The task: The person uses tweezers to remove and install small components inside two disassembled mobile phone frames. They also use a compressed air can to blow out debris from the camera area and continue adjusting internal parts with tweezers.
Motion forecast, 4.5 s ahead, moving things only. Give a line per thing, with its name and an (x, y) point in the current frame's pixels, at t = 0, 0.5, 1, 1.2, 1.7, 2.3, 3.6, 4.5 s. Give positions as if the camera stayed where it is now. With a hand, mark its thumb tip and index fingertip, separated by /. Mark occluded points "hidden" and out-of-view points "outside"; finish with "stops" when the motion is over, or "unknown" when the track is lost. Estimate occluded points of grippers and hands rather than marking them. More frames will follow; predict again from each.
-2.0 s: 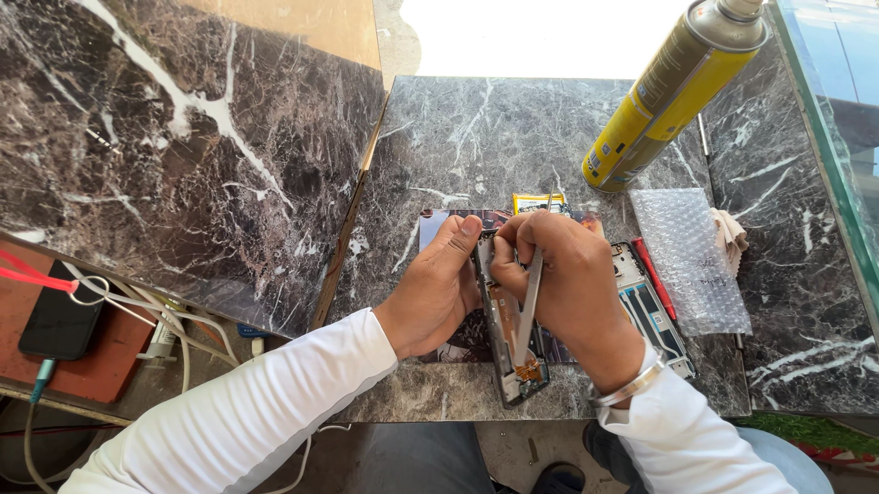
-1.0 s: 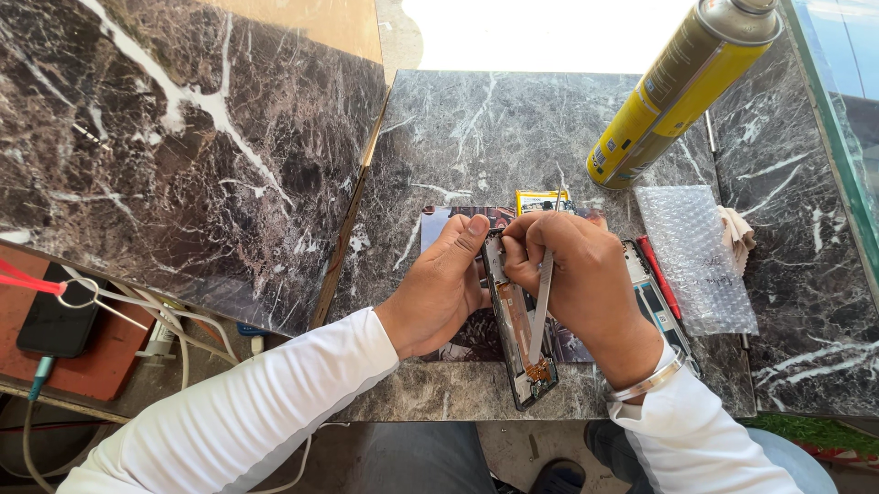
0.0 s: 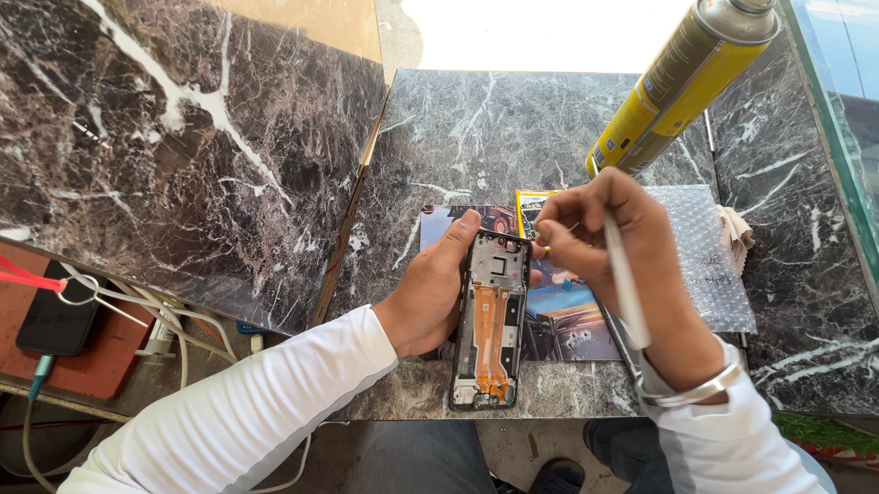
phone frame with orange flex cable: (490, 321) (477, 312) (476, 312) (476, 312) (476, 311) (477, 312) (480, 313) (490, 314)
metal tweezers: (619, 263) (677, 261) (702, 304) (709, 309) (725, 296) (668, 293) (676, 282) (591, 323)
tiny phone component: (538, 236) (564, 241) (606, 270) (611, 269) (631, 257) hidden hidden hidden
left hand: (470, 214)/(525, 235) (455, 209)/(517, 235) (454, 210)/(495, 229) (453, 209)/(496, 230) (441, 199)/(482, 226) (446, 198)/(485, 228) (447, 197)/(486, 230) (460, 227)/(499, 226)
right hand: (545, 230)/(585, 224) (584, 237)/(626, 225) (626, 270)/(665, 270) (631, 272)/(671, 273) (648, 257)/(694, 257) (630, 259)/(659, 254) (639, 232)/(668, 243) (533, 291)/(533, 259)

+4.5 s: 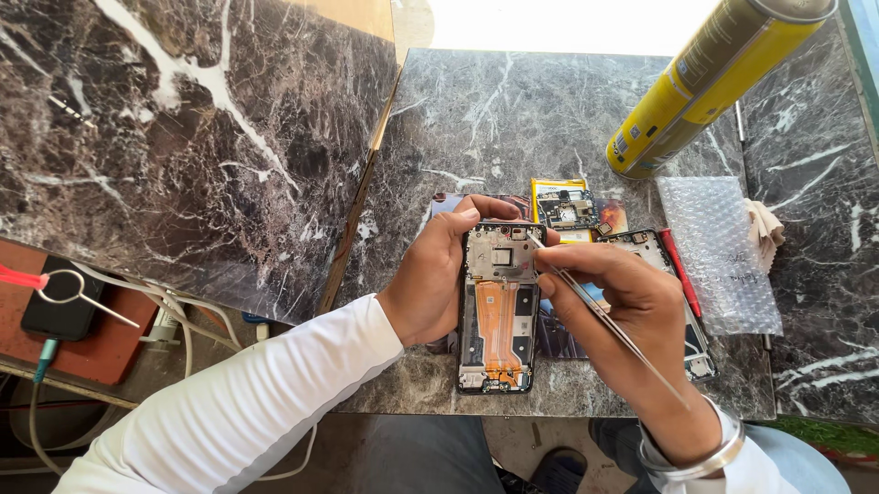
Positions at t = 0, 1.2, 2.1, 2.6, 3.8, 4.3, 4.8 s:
metal tweezers: (608, 321) (600, 310) (596, 307) (577, 317) (614, 300) (607, 305) (577, 320)
right hand: (547, 286)/(549, 251) (536, 279)/(537, 251) (530, 280)/(531, 249) (520, 274)/(521, 246) (547, 271)/(540, 249) (540, 270)/(534, 249) (528, 271)/(532, 246)

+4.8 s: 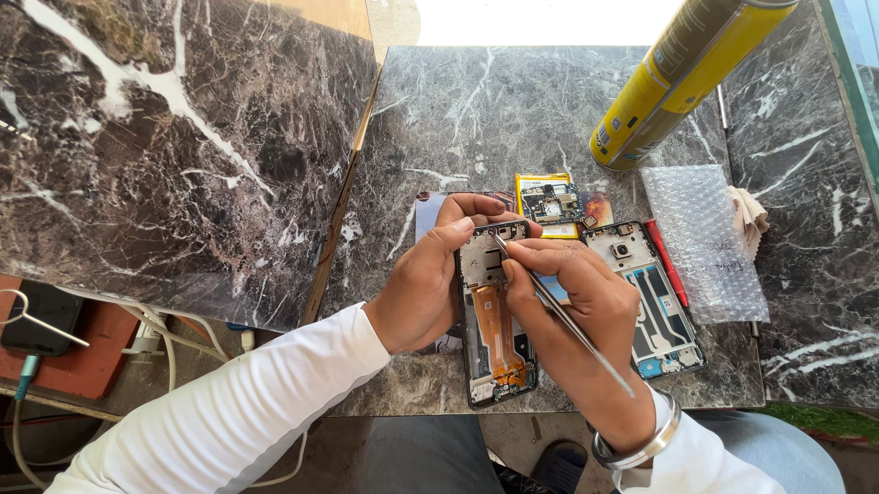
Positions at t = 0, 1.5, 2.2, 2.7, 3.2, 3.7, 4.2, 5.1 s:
right hand: (512, 267)/(515, 242) (512, 272)/(516, 248) (514, 269)/(517, 248) (522, 263)/(525, 244) (524, 263)/(529, 247) (526, 270)/(533, 247) (521, 273)/(530, 248) (514, 274)/(518, 249)

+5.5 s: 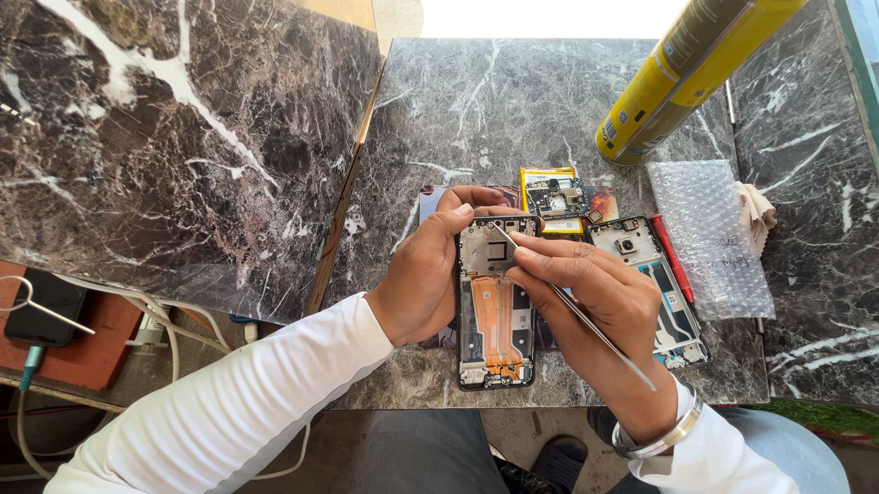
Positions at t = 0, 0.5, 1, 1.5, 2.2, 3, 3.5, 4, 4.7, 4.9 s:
phone frame with orange flex cable: (497, 302) (483, 290) (477, 298) (473, 290) stops
metal tweezers: (573, 306) (660, 321) (733, 274) (721, 251) (704, 255) stops
left hand: (463, 207)/(495, 199) (465, 191)/(466, 182) (485, 230)/(465, 193) (493, 235)/(487, 206) (590, 270)/(588, 245) (601, 299)/(596, 258) (600, 308)/(595, 259) (603, 309)/(604, 253) (602, 297)/(600, 249) (601, 301)/(599, 253)
right hand: (517, 276)/(521, 251) (591, 293)/(610, 263) (664, 255)/(669, 238) (660, 239)/(662, 226) (643, 244)/(646, 233) (640, 247)/(644, 235) (643, 247)/(646, 237) (646, 245)/(652, 233) (641, 248)/(646, 234) (641, 247)/(645, 235)

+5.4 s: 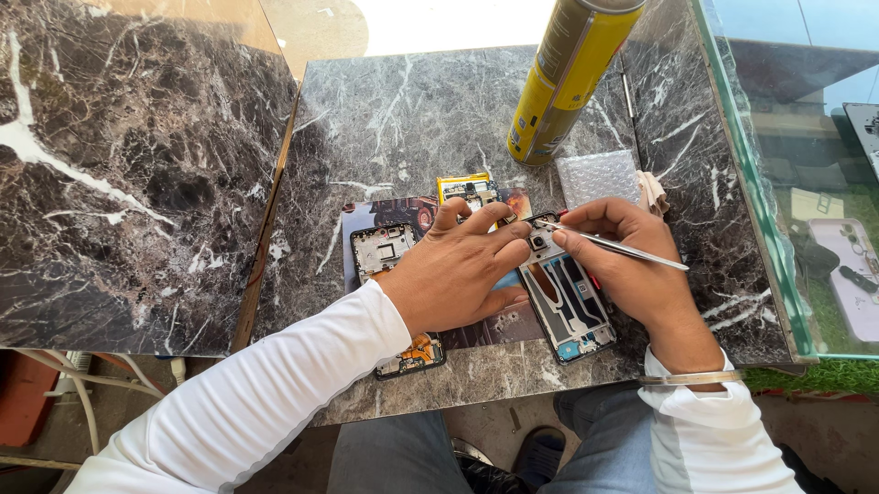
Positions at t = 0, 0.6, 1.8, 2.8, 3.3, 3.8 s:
metal tweezers: (615, 246) (631, 234) (632, 236) (634, 235) (634, 236) (620, 244)
left hand: (520, 300)/(513, 255) (521, 298)/(513, 255) (517, 297)/(512, 257) (519, 296)/(515, 257) (506, 223)/(504, 206) (508, 235)/(498, 233)
right hand: (560, 239)/(564, 225) (575, 215)/(578, 213) (577, 225)/(581, 215) (576, 224)/(582, 214) (583, 227)/(578, 220) (570, 237)/(566, 229)

